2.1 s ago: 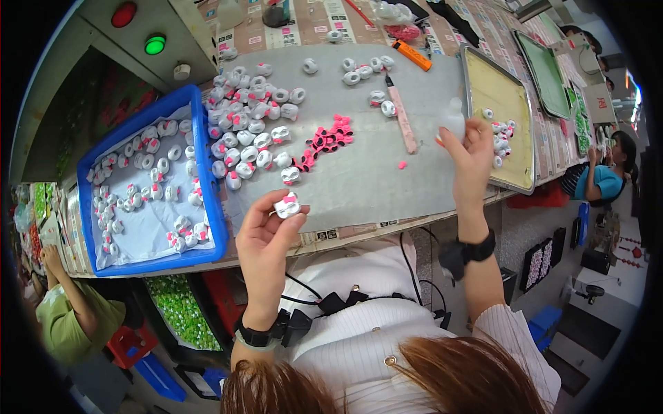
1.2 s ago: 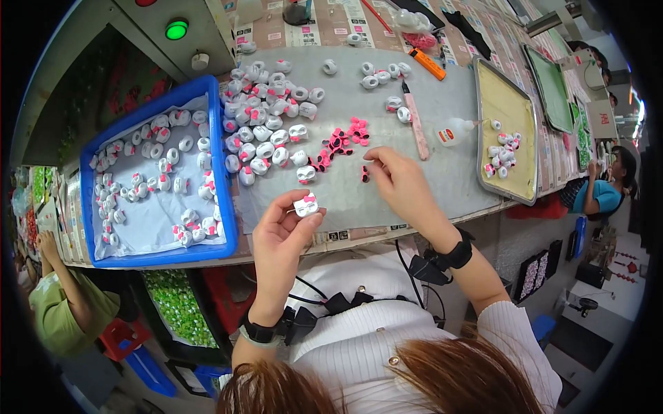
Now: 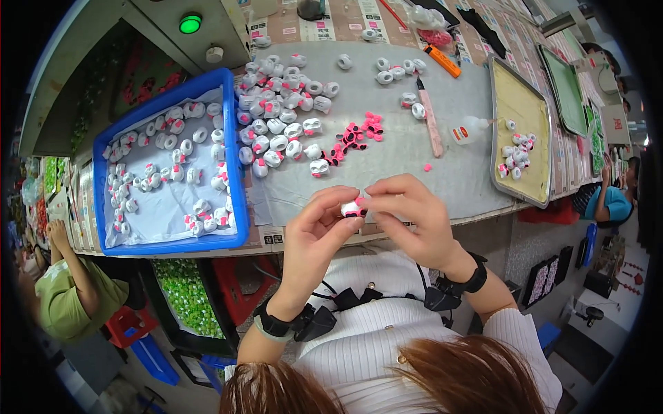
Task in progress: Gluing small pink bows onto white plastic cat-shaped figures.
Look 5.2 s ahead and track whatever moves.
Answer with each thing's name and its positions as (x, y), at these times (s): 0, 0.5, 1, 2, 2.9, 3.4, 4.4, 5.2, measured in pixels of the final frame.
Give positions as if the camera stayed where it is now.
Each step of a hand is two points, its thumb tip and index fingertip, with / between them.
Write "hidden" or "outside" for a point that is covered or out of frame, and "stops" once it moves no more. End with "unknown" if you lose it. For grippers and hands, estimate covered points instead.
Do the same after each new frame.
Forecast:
translucent glue bottle: (468, 129) (468, 129) (468, 129) (468, 129) (445, 220) (434, 224) (442, 223) (468, 132)
white plastic cat figure: (352, 209) (363, 222) (363, 217) hidden hidden hidden hidden hidden
white plastic cat figure: (319, 167) (319, 167) (319, 167) (314, 178) (349, 199) (349, 200) (348, 199) (326, 195)
small pink and black bow: (356, 212) (370, 220) (363, 210) hidden hidden hidden hidden hidden
left hand: (355, 222)/(353, 192) (364, 236)/(361, 209) (361, 229)/(358, 201) (316, 191)/(318, 173) (357, 213)/(347, 182) (359, 215)/(348, 187) (354, 214)/(345, 184) (333, 208)/(323, 184)
right hand: (377, 220)/(367, 205) (378, 226)/(376, 214) (374, 228)/(373, 201) (488, 152)/(500, 139) (425, 240)/(453, 201) (414, 243)/(444, 206) (424, 241)/(453, 209) (395, 157)/(397, 142)

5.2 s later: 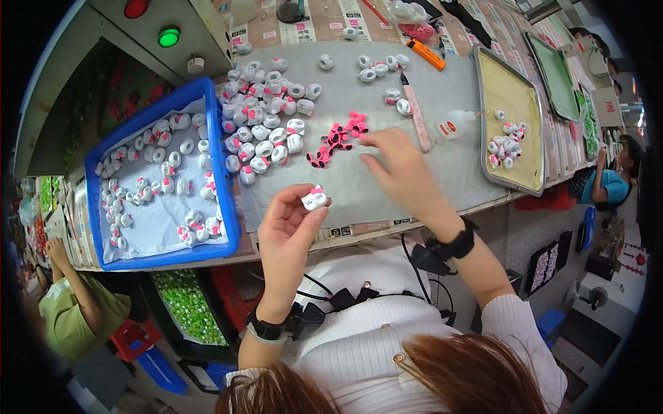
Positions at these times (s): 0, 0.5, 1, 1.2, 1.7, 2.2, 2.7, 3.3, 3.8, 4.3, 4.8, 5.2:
translucent glue bottle: (455, 125) (455, 125) (455, 125) (455, 125) (455, 125) (455, 125) (455, 125) (455, 125) (453, 151) (428, 225) (420, 223) (420, 228)
white plastic cat figure: (314, 199) (333, 199) (337, 201) (346, 207) (359, 223) (358, 210) (371, 211) (501, 142) hidden hidden hidden hidden
white plastic cat figure: (279, 154) (279, 154) (279, 154) (279, 154) (279, 154) (279, 154) (279, 154) (282, 167) (330, 198) (331, 202) stops
small pink and black bow: hidden (346, 196) (343, 202) (353, 207) (367, 222) (357, 201) (373, 201) hidden hidden hidden hidden hidden
left hand: (322, 211)/(310, 188) (340, 211)/(330, 186) (344, 215)/(337, 190) (346, 221)/(341, 193) (357, 237)/(353, 209) (355, 228)/(353, 197) (363, 223)/(362, 194) (284, 176)/(281, 154) (341, 213)/(330, 183) (345, 215)/(331, 187) unknown
right hand: (383, 156)/(384, 140) (362, 194)/(357, 185) (371, 215)/(350, 204) (371, 214)/(359, 193) (369, 229)/(365, 211) (371, 217)/(367, 189) (381, 221)/(382, 202) (493, 144)/(506, 134) (453, 161)/(450, 135) (406, 251)/(439, 204) (401, 248)/(433, 204) (400, 251)/(431, 209)

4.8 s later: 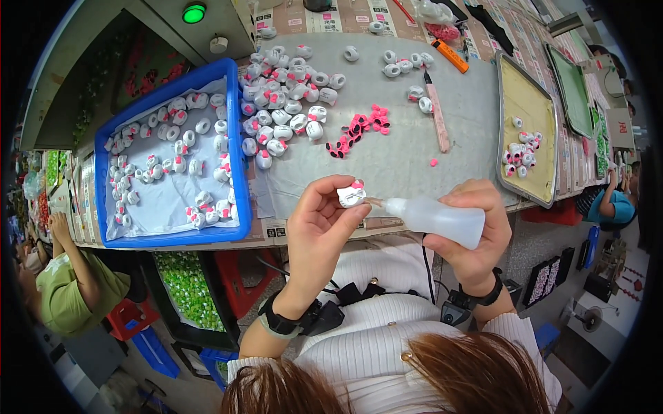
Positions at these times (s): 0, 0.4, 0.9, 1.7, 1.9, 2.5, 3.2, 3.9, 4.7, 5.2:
translucent glue bottle: (439, 219) (439, 224) (449, 218) (479, 125) stops
white plastic cat figure: (350, 193) (351, 193) (354, 194) (318, 184) (310, 186) (336, 187) (365, 197) (370, 203) (375, 201) (379, 206)
small pink and black bow: hidden hidden hidden hidden hidden (384, 140) (373, 190) (376, 206) (375, 208) (377, 197)
right hand: (416, 244)/(452, 202) (415, 247)/(449, 206) (424, 241)/(459, 202) (473, 129)/(492, 121) (468, 136)/(486, 127) (390, 147)/(389, 141) (393, 201)/(388, 191) (384, 216)/(380, 191) (388, 214)/(387, 187) (388, 217)/(392, 193)

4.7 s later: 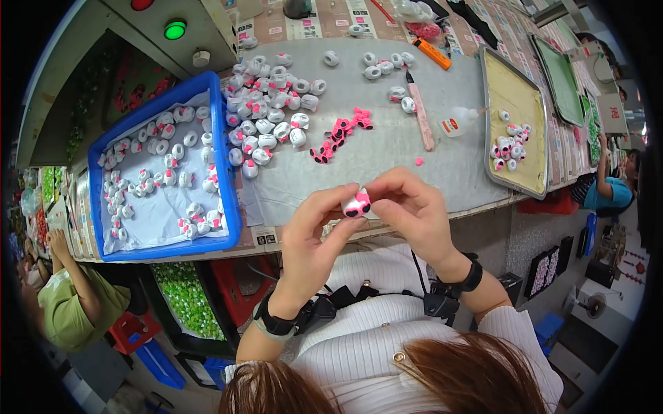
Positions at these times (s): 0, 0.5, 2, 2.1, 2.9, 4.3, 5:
translucent glue bottle: (457, 122) (457, 122) (438, 196) (438, 201) (415, 225) (468, 122) (461, 118)
white plastic cat figure: (298, 137) (298, 137) (332, 194) (333, 195) (334, 198) (296, 189) (309, 194)
left hand: (360, 220)/(350, 187) (360, 219)/(364, 196) (343, 207)/(331, 178) (343, 208)/(331, 179) (347, 213)/(332, 186) (305, 201)/(290, 179) (321, 205)/(307, 182)
right hand: (372, 215)/(369, 189) (372, 219)/(373, 194) (423, 217)/(442, 174) (424, 223)/(444, 178) (399, 245)/(428, 206) (466, 126)/(487, 119) (378, 142)/(373, 126)

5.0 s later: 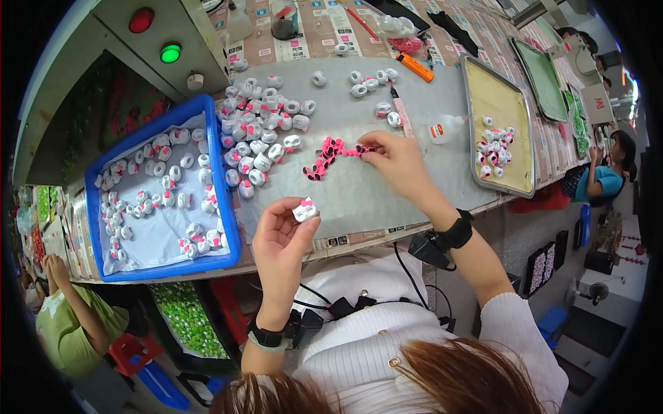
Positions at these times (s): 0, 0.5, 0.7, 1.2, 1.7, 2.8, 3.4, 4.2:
translucent glue bottle: (445, 129) (445, 129) (445, 129) (445, 129) (445, 129) (445, 129) (445, 129) (431, 115)
white plastic cat figure: (305, 211) (342, 207) (344, 212) (349, 212) (357, 225) (356, 225) (411, 201) hidden
small pink and black bow: (364, 149) (357, 198) (358, 202) (361, 212) (364, 222) (356, 216) (415, 192) hidden
left hand: (316, 221)/(302, 201) (349, 219)/(338, 195) (355, 221)/(345, 196) (351, 225)/(345, 199) (356, 236)/(352, 213) (346, 233)/(350, 211) (371, 216)/(379, 201) (441, 135)/(433, 112)
right hand: (367, 158)/(361, 143) (366, 202)/(359, 189) (362, 217)/(353, 205) (366, 229)/(353, 209) (369, 228)/(366, 215) (362, 237)/(361, 206) (422, 203)/(430, 183) (423, 83)/(419, 67)

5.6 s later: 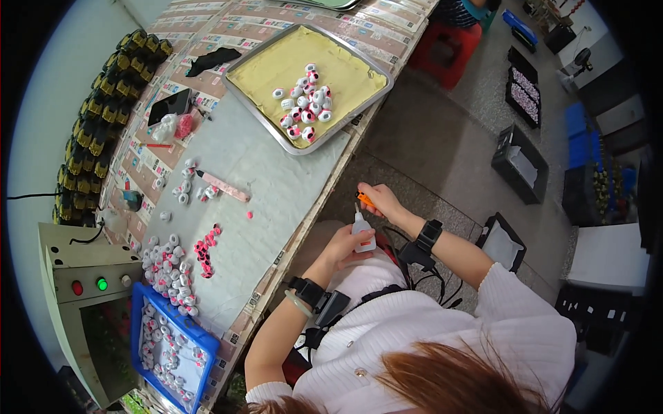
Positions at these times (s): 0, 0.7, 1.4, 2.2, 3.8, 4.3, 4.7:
translucent glue bottle: (363, 232) (360, 230) (361, 229) (359, 226) hidden (226, 277) (222, 296)
orange lighter: (366, 200) (366, 202) (368, 201) (419, 157) (198, 168) stops
left hand: (371, 231)/(371, 230) (371, 228)/(368, 226) (371, 226)/(368, 226) (371, 227)/(365, 222) (222, 280)/(207, 256) (227, 278)/(212, 254) (223, 295)/(215, 272)
right hand: (361, 184)/(365, 207) (364, 190)/(368, 209) (364, 188)/(369, 208) (409, 156)/(407, 146) unknown

